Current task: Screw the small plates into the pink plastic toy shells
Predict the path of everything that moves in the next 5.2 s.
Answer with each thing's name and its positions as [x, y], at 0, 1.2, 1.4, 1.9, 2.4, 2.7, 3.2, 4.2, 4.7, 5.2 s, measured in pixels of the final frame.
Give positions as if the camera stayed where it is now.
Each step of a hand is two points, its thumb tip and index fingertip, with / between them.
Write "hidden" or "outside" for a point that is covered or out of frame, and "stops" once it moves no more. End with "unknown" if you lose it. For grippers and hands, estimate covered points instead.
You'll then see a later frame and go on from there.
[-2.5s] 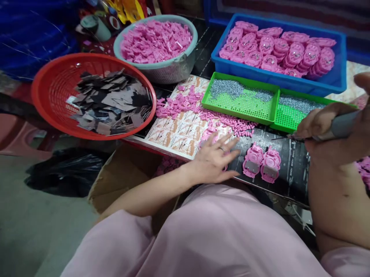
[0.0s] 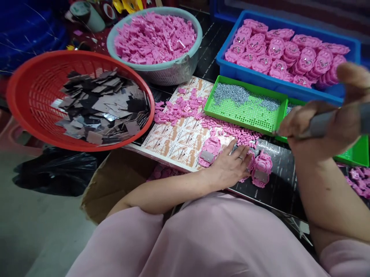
grey electric screwdriver: [327, 123] [330, 142] [341, 158] [346, 146] outside [369, 84] outside outside [366, 75] [368, 109]
left hand: [250, 174]/[251, 154] [250, 172]/[250, 154] [250, 171]/[250, 153] [251, 172]/[250, 154] [266, 180]/[266, 157] stops
right hand: [321, 108]/[324, 83] [339, 119]/[336, 83] [315, 147]/[316, 116] [313, 144]/[312, 116] [325, 83]/[332, 78] [320, 84]/[321, 84] outside outside [313, 81]/[309, 81] unknown

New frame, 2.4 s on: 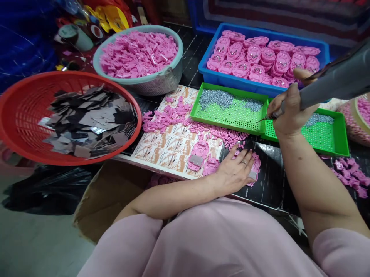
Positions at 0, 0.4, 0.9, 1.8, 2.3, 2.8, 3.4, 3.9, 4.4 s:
grey electric screwdriver: [330, 83] [327, 83] [330, 132] [348, 99] [324, 75] [326, 105] [330, 151] hidden hidden
left hand: [256, 179]/[255, 157] [255, 179]/[255, 158] [254, 178]/[256, 159] [254, 179]/[255, 158] [254, 180]/[256, 158] [254, 178]/[255, 158] [254, 177]/[254, 158] [255, 178]/[255, 158] [221, 192]/[222, 160]
right hand: [290, 85]/[297, 79] [287, 86]/[290, 85] [348, 103]/[336, 84] [326, 86]/[328, 72] [280, 83]/[280, 83] unknown

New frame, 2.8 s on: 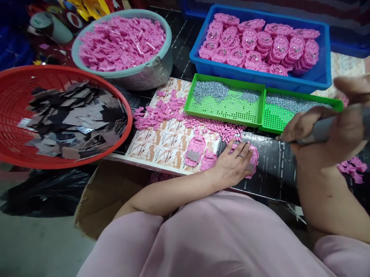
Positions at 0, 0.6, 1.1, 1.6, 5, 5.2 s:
grey electric screwdriver: [327, 90] [330, 138] hidden hidden hidden hidden
pink plastic toy shell: [251, 161] [251, 160] [252, 160] [248, 163] [230, 164] [228, 167]
left hand: [252, 171]/[252, 150] [252, 170]/[252, 150] [254, 170]/[253, 150] [219, 186]/[219, 154] [210, 173]/[214, 151] [223, 177]/[232, 152]

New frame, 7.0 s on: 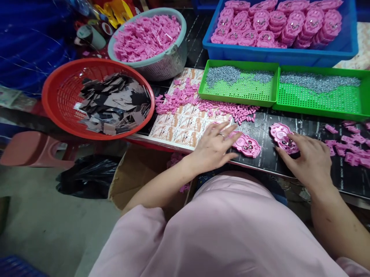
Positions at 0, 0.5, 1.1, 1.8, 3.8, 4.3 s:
pink plastic toy shell: [284, 138] [281, 134] [281, 135] [276, 134] [274, 142] [274, 142]
pink plastic toy shell: [246, 144] [249, 144] [259, 142] [257, 145] [255, 149] [255, 149]
small black plate: hidden hidden hidden hidden [160, 100] [220, 133]
left hand: [236, 154]/[238, 133] [241, 145]/[257, 132] [233, 146]/[243, 151] [221, 158]/[221, 135] [160, 98]/[163, 98] [223, 135]/[222, 132]
right hand: [279, 147]/[287, 135] [265, 157]/[271, 141] [259, 155]/[267, 143] [259, 163]/[253, 142] [251, 143]/[244, 135] [228, 138]/[228, 129]

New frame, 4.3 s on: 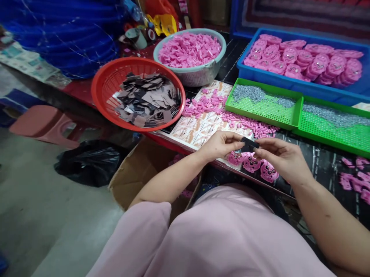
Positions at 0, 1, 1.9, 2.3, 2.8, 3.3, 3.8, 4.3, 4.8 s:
small black plate: [249, 145] [294, 179] [298, 173] [297, 174] [295, 175] [295, 175] hidden hidden hidden
small black plate: hidden hidden hidden hidden [252, 156] [265, 160] [255, 149] [261, 157] [251, 159]
left hand: [253, 147]/[248, 144] [287, 179]/[292, 181] [276, 163]/[280, 158] [278, 165]/[282, 156] [253, 157]/[258, 150] [269, 164]/[271, 150] [261, 162]/[264, 155] [169, 96]/[166, 91] [153, 86]/[152, 85]
right hand: [255, 151]/[254, 142] [310, 184]/[304, 174] [296, 185]/[293, 174] [288, 179]/[291, 172] [279, 178]/[281, 171] [270, 171]/[278, 155] [259, 165]/[259, 154] [265, 166]/[265, 157] [260, 167]/[259, 162]

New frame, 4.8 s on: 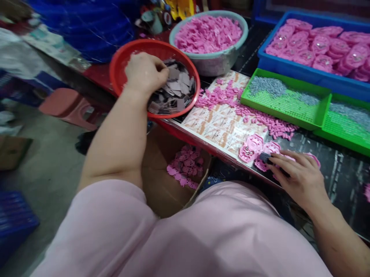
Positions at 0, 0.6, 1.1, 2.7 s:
pink plastic toy shell: [312, 161] [312, 161] [312, 161] [325, 161]
small black plate: hidden [200, 84] [257, 153] hidden
left hand: [171, 73]/[170, 72] [190, 84]/[192, 89] [242, 149]/[252, 149] [315, 171]/[316, 165]
right hand: [274, 167]/[273, 162] [273, 166]/[272, 159] [261, 159]/[260, 150] outside

